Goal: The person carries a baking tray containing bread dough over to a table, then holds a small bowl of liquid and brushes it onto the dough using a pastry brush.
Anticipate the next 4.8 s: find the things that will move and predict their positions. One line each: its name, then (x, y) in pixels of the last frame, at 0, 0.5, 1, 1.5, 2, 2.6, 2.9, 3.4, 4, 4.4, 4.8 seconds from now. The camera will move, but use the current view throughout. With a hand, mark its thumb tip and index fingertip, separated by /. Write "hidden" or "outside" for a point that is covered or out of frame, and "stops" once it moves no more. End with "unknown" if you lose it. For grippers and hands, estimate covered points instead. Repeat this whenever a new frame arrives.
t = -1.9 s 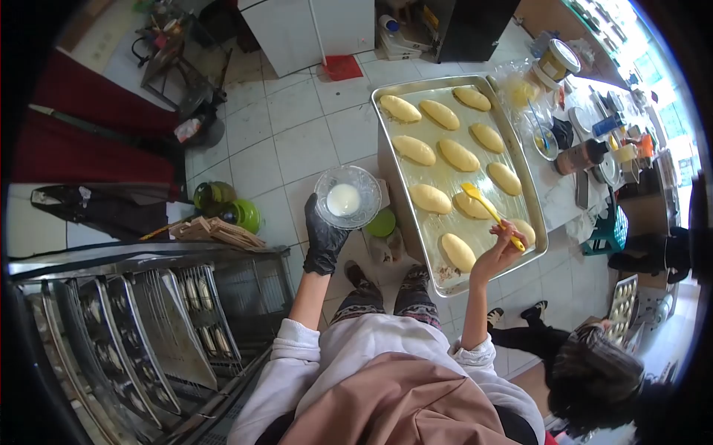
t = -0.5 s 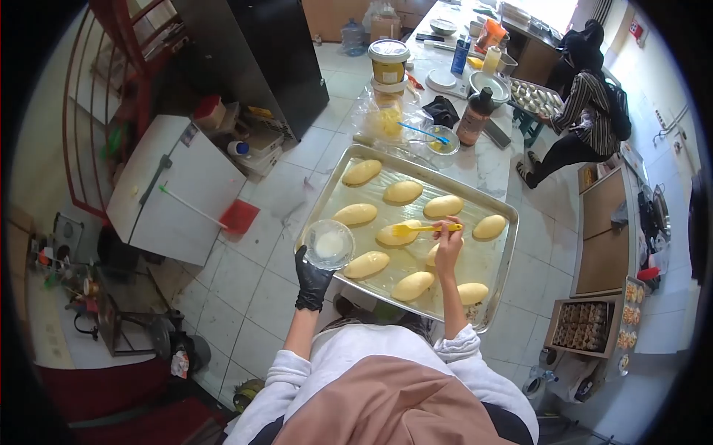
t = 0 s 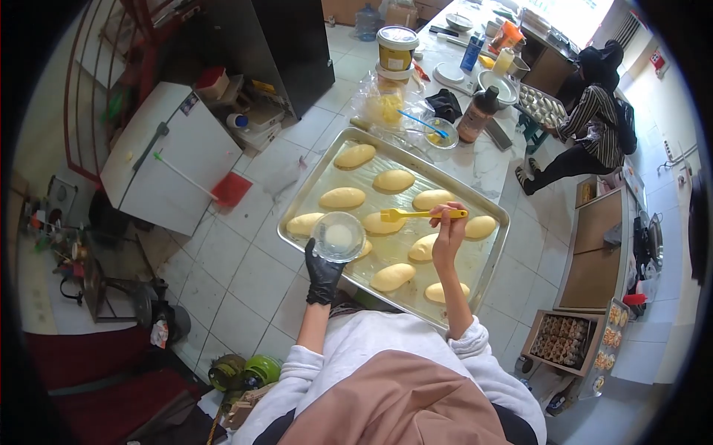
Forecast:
small clear plastic bowl: (339, 237) (343, 225) (338, 228) (332, 231) (360, 222) (340, 230) (339, 229) (345, 230) (351, 231) (356, 232) (359, 233)
yellow pastry brush: (423, 214) (414, 214) (404, 226) (406, 208) (410, 223) (441, 220) (438, 216) (449, 215) (411, 241) (439, 226) (443, 228)
left hand: (313, 238)/(326, 223) (334, 232)/(339, 214) unknown
right hand: (441, 208)/(440, 203) (434, 208)/(434, 204) (427, 215)/(426, 213) (426, 196)/(425, 196) (435, 218)/(434, 216) (457, 216)/(453, 218) (456, 213)/(453, 215) (466, 212)/(463, 209) (417, 252)/(418, 247) (460, 228)/(455, 226) (467, 230)/(462, 228)

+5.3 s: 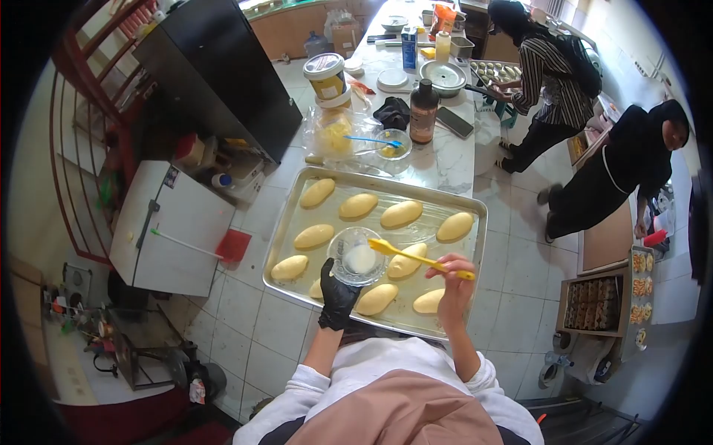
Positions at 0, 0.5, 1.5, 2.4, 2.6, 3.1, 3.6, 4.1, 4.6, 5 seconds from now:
small clear plastic bowl: (358, 256) (345, 252) (343, 241) (306, 256) (307, 255) (308, 258) (309, 258) (311, 255) (333, 247) (331, 252)
yellow pastry brush: (419, 259) (375, 272) (384, 234) (369, 191) (376, 191) (369, 200) (356, 200) (368, 204) (369, 239) (381, 207)
left hand: (328, 256)/(346, 243) (322, 255)/(336, 240) (320, 238)/(335, 225) (284, 257)/(298, 246) (284, 256)/(299, 244) (285, 259)/(301, 247) (285, 258)/(302, 246) (287, 257)/(305, 244) (332, 260)/(330, 243) (339, 266)/(331, 248)
right hand: (459, 266)/(454, 262) (400, 278)/(398, 277) (413, 219)/(408, 219) (391, 175)/(389, 178) (397, 175)/(395, 178) (388, 189)/(386, 190) (372, 189)/(370, 190) (390, 197)/(387, 196) (391, 230)/(389, 229) (407, 203)/(402, 201)

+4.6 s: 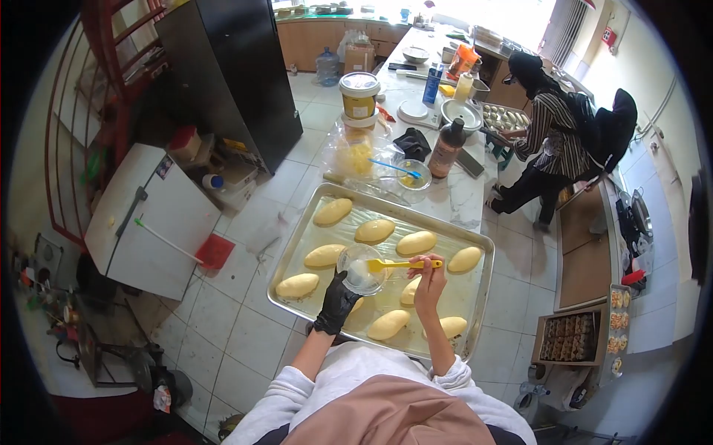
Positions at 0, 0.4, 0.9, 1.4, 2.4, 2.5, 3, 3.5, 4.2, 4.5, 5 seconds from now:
small clear plastic bowl: (361, 269) (353, 273) (333, 280) (343, 274) (348, 270) (342, 270) (335, 274) (340, 275) (339, 275) (352, 273) (381, 259)
yellow pastry brush: (404, 265) (408, 234) (390, 235) (411, 238) (420, 230) (414, 228) (419, 227) (430, 229) (412, 242) (418, 256) (439, 260)
left hand: (359, 282)/(356, 265) (360, 289)/(352, 269) (333, 291)/(329, 276) (343, 287)/(339, 267) (360, 285)/(350, 267) (354, 285)/(344, 268) (345, 285)/(334, 271) (350, 287)/(341, 273) (348, 286)/(338, 272) (360, 289)/(350, 270) (368, 260)/(375, 250)
right hand: (429, 257)/(423, 256) (435, 233)/(428, 231) (420, 226)/(413, 227) (449, 238)/(438, 237) (449, 232)/(438, 231) (442, 226)/(432, 225) (443, 222)/(436, 223) (448, 230)/(442, 229) (434, 241)/(427, 241) (455, 256)/(444, 253) (471, 263)/(462, 261)

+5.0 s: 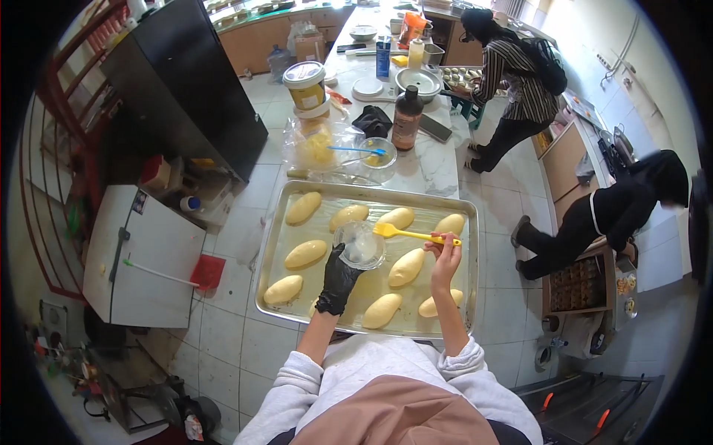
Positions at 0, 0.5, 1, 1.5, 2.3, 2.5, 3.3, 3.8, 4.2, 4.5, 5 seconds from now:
small clear plastic bowl: (359, 246) (344, 266) (342, 265) (343, 269) (344, 269) (343, 269) (332, 273) (371, 255) (365, 263) (355, 273) (359, 268)
yellow pastry brush: (417, 236) (418, 220) (419, 222) (415, 222) (443, 208) (425, 202) (440, 204) (414, 252) (429, 219) (442, 213) (427, 214)
left hand: (345, 250)/(351, 238) (325, 267)/(338, 256) (320, 266)/(334, 255) (322, 270)/(335, 258) (322, 271)/(334, 258) (322, 272)/(335, 259) (327, 279)/(329, 265) (365, 260)/(365, 251) (369, 279)/(359, 261) (345, 275)/(351, 261) (339, 269)/(354, 257)
right hand: (450, 232)/(442, 232) (445, 216)/(437, 216) (444, 215)/(436, 215) (436, 216)/(430, 216) (468, 197)/(459, 198) (454, 189)/(447, 191) (464, 190)/(458, 193) (435, 244)/(429, 246) (458, 215)/(450, 214) (469, 207)/(462, 207) (455, 209)/(448, 210)

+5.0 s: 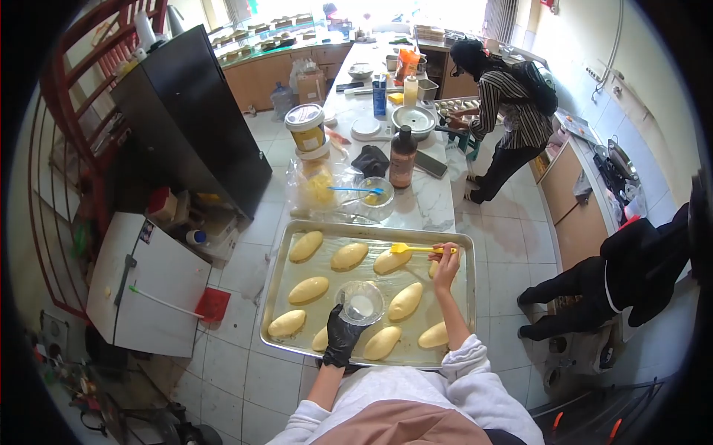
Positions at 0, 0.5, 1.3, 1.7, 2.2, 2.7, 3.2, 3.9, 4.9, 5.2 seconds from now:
small clear plastic bowl: (359, 303) (355, 302) (356, 305) (360, 305) (357, 305) (367, 302) (384, 302) (358, 317) stops
yellow pastry brush: (423, 249) (434, 261) (441, 260) (442, 250) (435, 261) (452, 272) (432, 300) (425, 293) (423, 303) (440, 285)
left hand: (339, 304)/(354, 293) (332, 304)/(348, 292) (335, 308)/(347, 296) (340, 307)/(351, 296) (334, 308)/(347, 296) (355, 307)/(359, 296) (364, 306)/(372, 301) (352, 324)/(350, 314) (333, 316)/(345, 306) (337, 314)/(348, 304)
right hand: (450, 243)/(444, 244) (461, 256)/(451, 255) (465, 257)/(459, 257) (466, 242)/(460, 243) (450, 265)/(448, 264) (476, 276)/(472, 275) (459, 288)/(453, 288) (448, 272)/(444, 275) (436, 290)/(434, 288) (457, 273)/(453, 272)

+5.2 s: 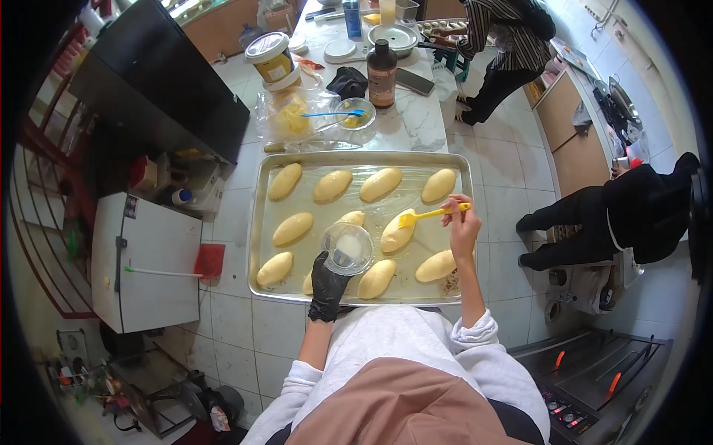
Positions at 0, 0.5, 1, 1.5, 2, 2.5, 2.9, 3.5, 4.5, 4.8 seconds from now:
small clear plastic bowl: (346, 248) (373, 236) (351, 248) (345, 254) (341, 248) (344, 244) (385, 241) (373, 241) (344, 259) (345, 259)
yellow pastry brush: (433, 212) (421, 227) (442, 224) (419, 221) (411, 225) (428, 223) (437, 238) (451, 220) (451, 198) (452, 201)
left hand: (323, 253)/(335, 239) (349, 233)/(363, 223) (331, 256)/(340, 243) (320, 258)/(331, 242) (317, 252)/(329, 237) (320, 251)/(332, 238) (360, 239)/(376, 229) (355, 245)/(363, 231) (318, 263)/(331, 249) (320, 263)/(331, 249)
right hand: (452, 199)/(448, 197) (445, 214)/(440, 213) (468, 213)/(461, 212) (439, 206)/(435, 210) (431, 214)/(431, 218) (444, 216)/(443, 222) (460, 228)/(461, 234) (476, 214)/(478, 207) (475, 182)/(472, 180) (476, 185)/(473, 184)

